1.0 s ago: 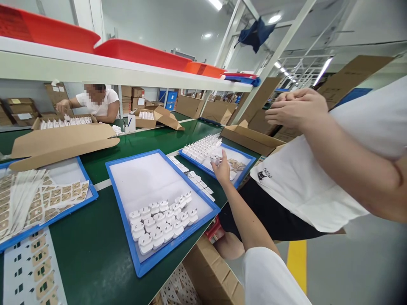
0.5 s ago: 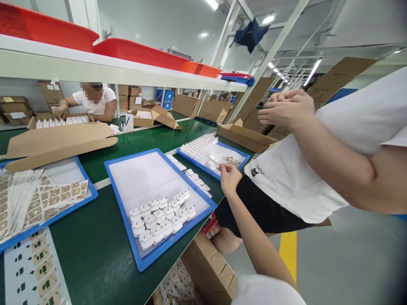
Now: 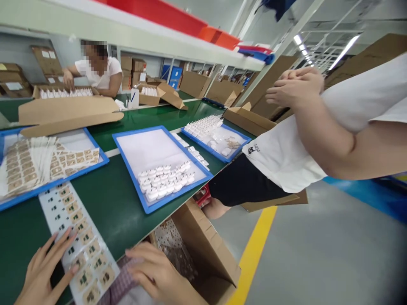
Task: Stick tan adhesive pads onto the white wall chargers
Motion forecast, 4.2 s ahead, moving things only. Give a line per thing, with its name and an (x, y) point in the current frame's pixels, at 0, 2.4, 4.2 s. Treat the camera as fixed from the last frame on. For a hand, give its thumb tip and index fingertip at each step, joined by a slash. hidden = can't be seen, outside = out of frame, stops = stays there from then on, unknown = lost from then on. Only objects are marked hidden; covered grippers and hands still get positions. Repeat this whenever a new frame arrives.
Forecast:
tan adhesive pad: hidden (87, 220) (106, 231)
right hand: (131, 270)/(125, 268) (87, 225)/(99, 223) (100, 237)/(115, 242)

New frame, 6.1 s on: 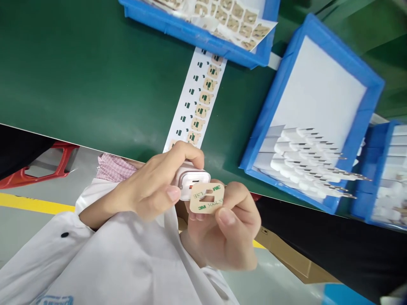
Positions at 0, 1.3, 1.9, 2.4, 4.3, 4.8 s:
white wall charger: (193, 180) (191, 174) (191, 175) (188, 175) (176, 151) (204, 165)
tan adhesive pad: (207, 197) (199, 186) (198, 184) (190, 181) hidden hidden
left hand: (194, 197)/(194, 174) (204, 195)/(199, 174) (202, 196)/(198, 172) (196, 194)/(196, 169) unknown
right hand: (224, 201)/(217, 221) (209, 193)/(206, 210) (206, 193)/(205, 208) (194, 187)/(201, 203) (181, 144)/(173, 142) (241, 162)/(189, 154)

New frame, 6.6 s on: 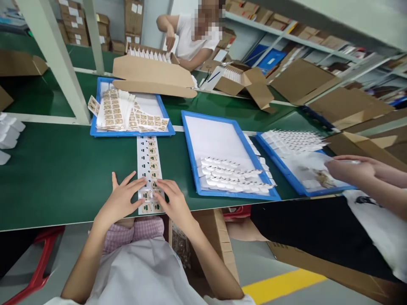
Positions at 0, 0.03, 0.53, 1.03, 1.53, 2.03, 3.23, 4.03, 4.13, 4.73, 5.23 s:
white wall charger: hidden hidden hidden hidden outside outside (149, 218) (162, 223) (154, 220) (159, 220) (161, 221)
tan adhesive pad: hidden hidden hidden (151, 200) (167, 192) (170, 191) (193, 206) (197, 190) (191, 199) (166, 226) (163, 225)
left hand: (144, 197)/(148, 181) (144, 197)/(148, 182) (146, 196)/(149, 188) (150, 205)/(150, 186) (86, 173)/(77, 160) outside (168, 227)/(148, 209) (172, 238)/(164, 212) (165, 235)/(155, 210) (157, 236)/(165, 210) (162, 243)/(165, 214)
right hand: (156, 192)/(152, 184) (153, 193)/(149, 183) (154, 191)/(150, 193) (158, 197)/(156, 202) (168, 196)/(172, 198) (171, 194)/(173, 196) (186, 208)/(184, 216) (193, 198)/(192, 214) (186, 205)/(187, 220) (169, 228)/(176, 245) (169, 229)/(173, 241)

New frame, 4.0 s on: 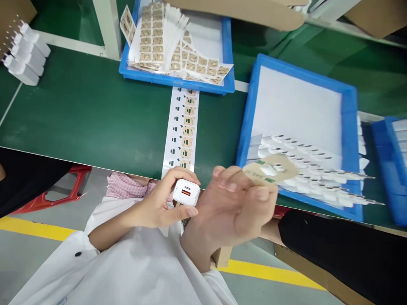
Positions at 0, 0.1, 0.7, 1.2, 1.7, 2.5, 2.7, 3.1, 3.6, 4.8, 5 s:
white wall charger: (186, 192) (177, 186) (186, 190) (188, 191) (190, 191) (189, 186) (189, 185) (181, 175) (179, 171) (201, 180) (229, 188)
tan adhesive pad: (271, 169) (252, 179) (195, 200) (192, 197) (193, 195) (191, 188) (191, 187) (182, 175) (180, 172) (206, 188) hidden
left hand: (198, 213)/(194, 183) (191, 208)/(183, 178) (187, 211)/(205, 182) (193, 222)/(201, 186) (196, 214)/(203, 184) (197, 206)/(204, 183) (197, 203)/(206, 181) (188, 189)/(193, 168) (162, 180)/(185, 156) (208, 181)/(216, 182) (223, 194)/(252, 186)
right hand: (258, 178)/(242, 198) (241, 185)/(231, 202) (203, 205)/(203, 224) (202, 205)/(201, 219) (202, 201)/(204, 218) (199, 193)/(201, 210) (198, 192)/(199, 207) (192, 180)/(204, 178) (192, 169)/(186, 171) (230, 175)/(192, 173) (262, 193)/(218, 174)

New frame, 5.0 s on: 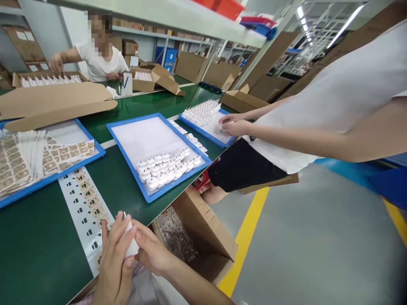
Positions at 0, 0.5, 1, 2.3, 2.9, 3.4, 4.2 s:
white wall charger: (130, 240) (213, 154) hidden hidden hidden hidden hidden
tan adhesive pad: hidden hidden hidden (105, 264) (109, 250) (105, 244) (84, 240)
left hand: (129, 250)/(135, 227) (66, 251)/(72, 238) (74, 255)/(78, 240) (110, 266)/(106, 233) (104, 267)/(101, 232) unknown
right hand: (136, 231)/(122, 232) (210, 150)/(213, 150) (204, 153)/(201, 157) (110, 256)/(112, 265) (110, 251)/(119, 254) (103, 248)/(115, 247) (78, 251)/(89, 268)

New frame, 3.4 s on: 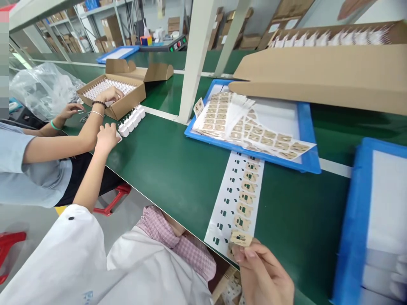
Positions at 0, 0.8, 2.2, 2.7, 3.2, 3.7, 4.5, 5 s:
white wall charger: (116, 137) (231, 255) (215, 245) (217, 245) (220, 246) stops
tan adhesive pad: (241, 240) (331, 266) (270, 272) (229, 264) (225, 260) (225, 259) (225, 257) (225, 256)
left hand: (125, 134)/(118, 125) (236, 277)/(245, 247) (228, 273)/(237, 251) (219, 261)/(239, 252) (222, 264)/(239, 256) (223, 263)/(239, 256) (224, 263)/(241, 255) (221, 253)/(240, 256)
right hand: (245, 244)/(243, 253) (313, 264)/(295, 284) (279, 280)/outside (239, 276)/(238, 297) (235, 276)/(233, 292) (235, 275)/(232, 293) (234, 272)/(234, 291) (234, 271)/(234, 290)

